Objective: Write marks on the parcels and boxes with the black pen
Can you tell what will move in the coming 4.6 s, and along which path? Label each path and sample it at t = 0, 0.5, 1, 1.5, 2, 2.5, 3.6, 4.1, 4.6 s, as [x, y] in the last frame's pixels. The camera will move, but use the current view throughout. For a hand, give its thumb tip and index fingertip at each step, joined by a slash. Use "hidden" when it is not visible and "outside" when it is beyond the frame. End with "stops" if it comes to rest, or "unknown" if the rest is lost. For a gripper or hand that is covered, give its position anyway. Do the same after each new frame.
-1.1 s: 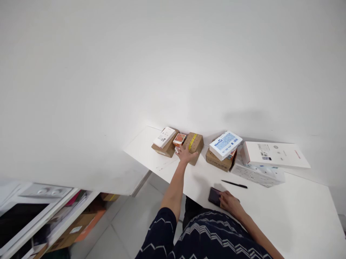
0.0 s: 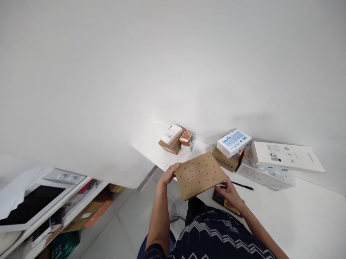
brown dotted parcel with yellow tape: [200, 175] [202, 175] [199, 176] [200, 176] [201, 181] [201, 175] [206, 179] [211, 179] [208, 175]
left hand: [178, 164]/[184, 165] [178, 159]/[185, 160] [178, 159]/[183, 159] [180, 165]/[182, 161] [182, 161]/[184, 164] [174, 159]/[183, 159] [195, 185]/[190, 158] [198, 202]/[192, 159] [201, 191]/[194, 159]
right hand: [216, 185]/[218, 173] [217, 186]/[216, 182] [219, 183]/[215, 182] [220, 186]/[217, 185] [225, 180]/[219, 179] [222, 181]/[218, 186] unknown

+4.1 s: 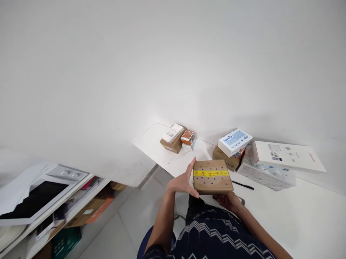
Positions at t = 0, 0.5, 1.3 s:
brown dotted parcel with yellow tape: [212, 177] [209, 173] [204, 170]
left hand: [199, 199]/[193, 157] [202, 188]/[195, 157] [200, 184]/[191, 158]

